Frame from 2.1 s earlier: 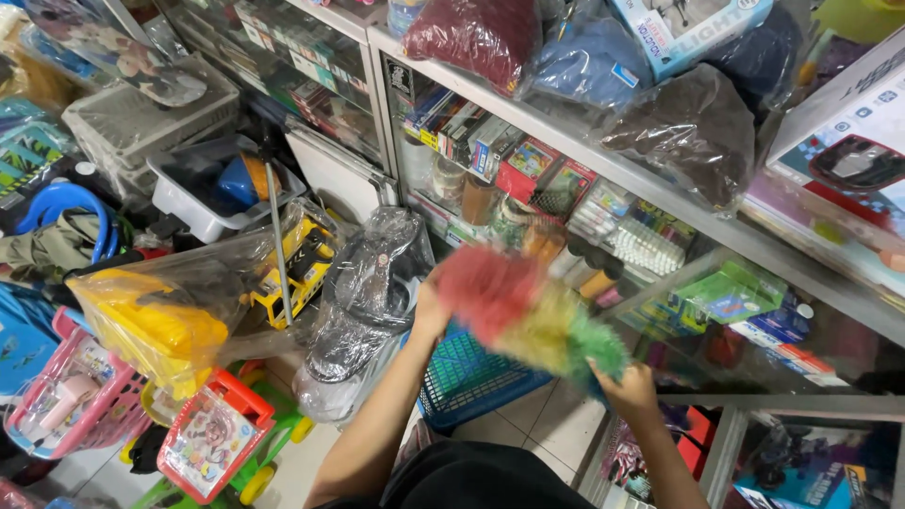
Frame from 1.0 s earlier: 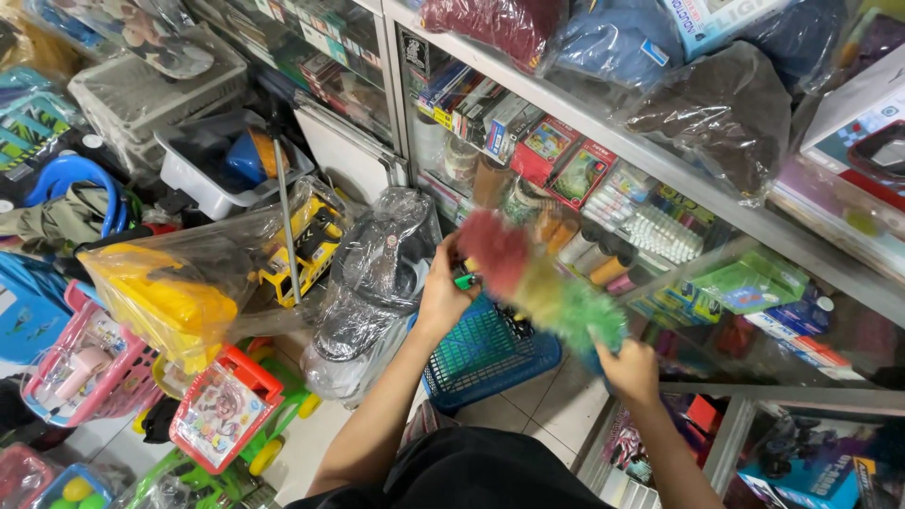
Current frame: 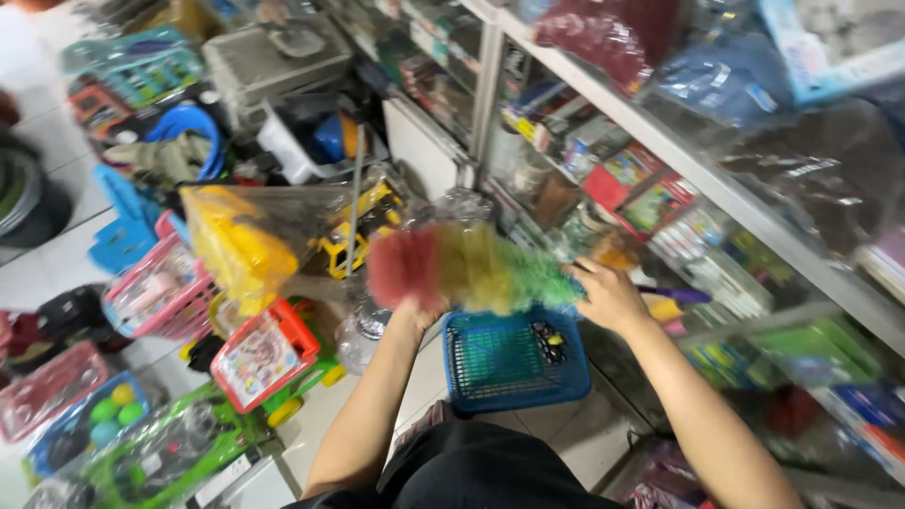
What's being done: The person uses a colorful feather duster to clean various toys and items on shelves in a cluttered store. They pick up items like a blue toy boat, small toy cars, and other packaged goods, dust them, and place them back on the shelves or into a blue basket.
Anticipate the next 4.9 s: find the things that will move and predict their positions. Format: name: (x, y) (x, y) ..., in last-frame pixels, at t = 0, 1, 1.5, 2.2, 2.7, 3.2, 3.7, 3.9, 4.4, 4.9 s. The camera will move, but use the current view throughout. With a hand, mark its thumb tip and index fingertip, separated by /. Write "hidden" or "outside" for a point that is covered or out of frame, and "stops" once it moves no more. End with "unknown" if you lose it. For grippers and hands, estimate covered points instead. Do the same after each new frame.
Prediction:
rainbow feather duster: (495, 274) (509, 269) (517, 254) (510, 279) (500, 281) (534, 250) (538, 266) (518, 285) (529, 287) (535, 277)
small yellow and black toy car: hidden hidden (420, 259) hidden hidden (422, 244) (427, 243) (432, 250) (446, 270) (431, 260)
left hand: (422, 254)/(441, 258) (381, 244)/(406, 249) (401, 243)/(420, 248) (433, 262)/(417, 248) (400, 251)/(413, 251) (407, 242)/(408, 243) (412, 241)/(415, 251) (426, 249)/(428, 240) (437, 241)/(454, 239) (399, 230)/(436, 233)
right hand: (577, 293)/(567, 268) (577, 291)/(578, 270) (580, 297)/(582, 278) (574, 314)/(580, 297) (571, 327)/(581, 312) (584, 306)/(591, 308) (591, 318)/(605, 318) (582, 328)/(589, 316) (575, 337)/(582, 335) (583, 341)/(592, 343)

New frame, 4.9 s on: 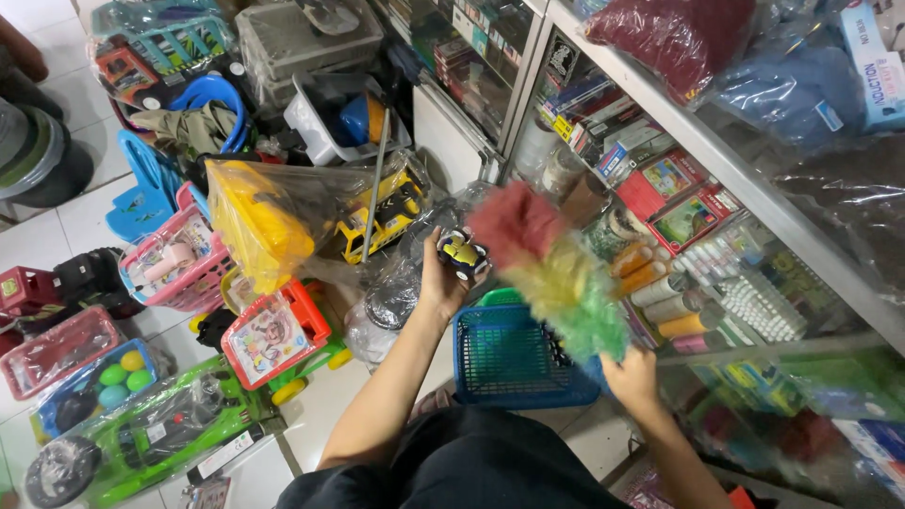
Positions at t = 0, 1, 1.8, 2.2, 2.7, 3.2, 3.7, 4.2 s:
rainbow feather duster: (560, 283) (573, 274) (536, 307) (574, 337) (666, 391) (770, 487) outside (799, 487)
small yellow and black toy car: (462, 256) (469, 251) hidden hidden (670, 415) outside outside hidden
left hand: (433, 222)/(470, 230) (451, 223)/(461, 226) (450, 231)/(478, 235) (496, 228)/(530, 249) (676, 416)/(690, 419) outside outside (737, 483)/(758, 500)
right hand: (603, 352)/(613, 354) (608, 347)/(618, 349) (598, 356)/(609, 354) (631, 398)/(644, 380) (658, 487)/(660, 481) outside outside unknown

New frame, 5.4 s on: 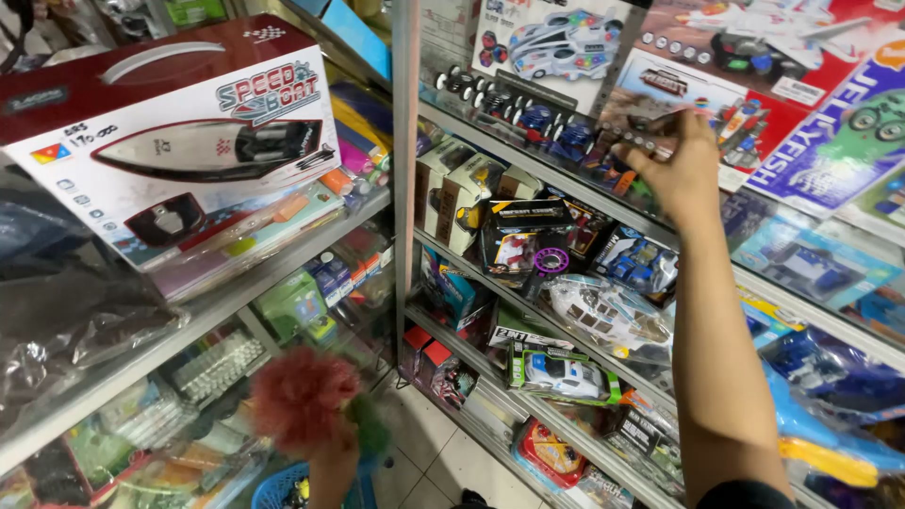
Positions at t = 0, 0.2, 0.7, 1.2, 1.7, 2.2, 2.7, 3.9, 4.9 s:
rainbow feather duster: (325, 407) (307, 425) outside outside outside (382, 508) outside outside outside
small yellow and black toy car: (643, 140) (609, 164) hidden hidden hidden hidden hidden hidden hidden
left hand: (348, 429)/(345, 425) (339, 444)/(334, 420) outside outside outside outside outside outside outside
right hand: (625, 157)/(655, 125) (534, 227)/(542, 205) outside outside outside outside outside outside outside

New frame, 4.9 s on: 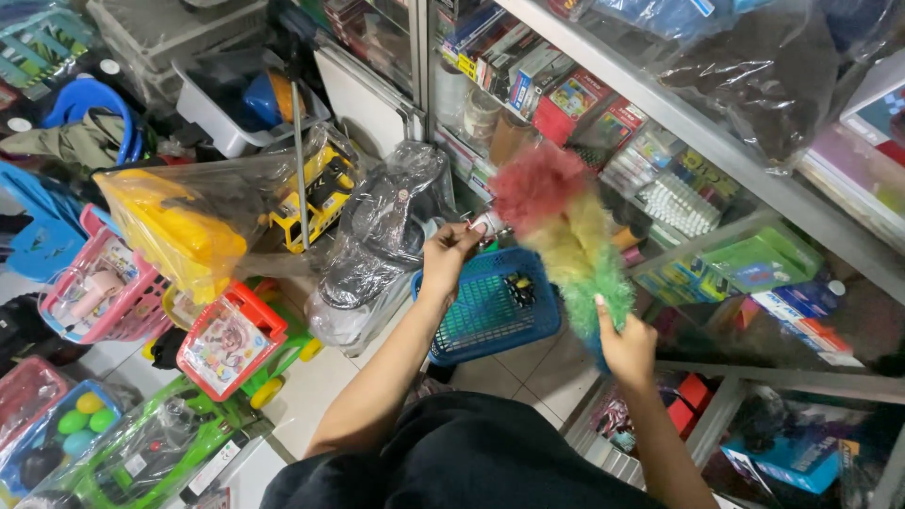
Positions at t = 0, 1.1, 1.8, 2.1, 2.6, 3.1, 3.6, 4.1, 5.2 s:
rainbow feather duster: (577, 247) (553, 256) (527, 285) (526, 286) (571, 256) (511, 301) (410, 296) (407, 303) (662, 424)
small white toy car: (481, 226) (469, 217) (478, 225) (483, 229) (490, 235) (456, 275) hidden hidden (546, 341)
left hand: (483, 230)/(476, 230) (472, 227)/(460, 220) (470, 235)/(464, 211) (476, 239)/(471, 217) (480, 246)/(478, 225) (449, 250)/(449, 255) (297, 282)/(328, 278) (296, 286)/(327, 279) (575, 322)/(572, 333)
right hand: (599, 310)/(608, 333) (584, 308)/(595, 326) (568, 323)/(588, 335) (578, 319)/(594, 339) (587, 315)/(596, 335) (544, 330)/(568, 359) (463, 318)/(487, 320) (454, 316)/(485, 319) (620, 453)/(625, 465)

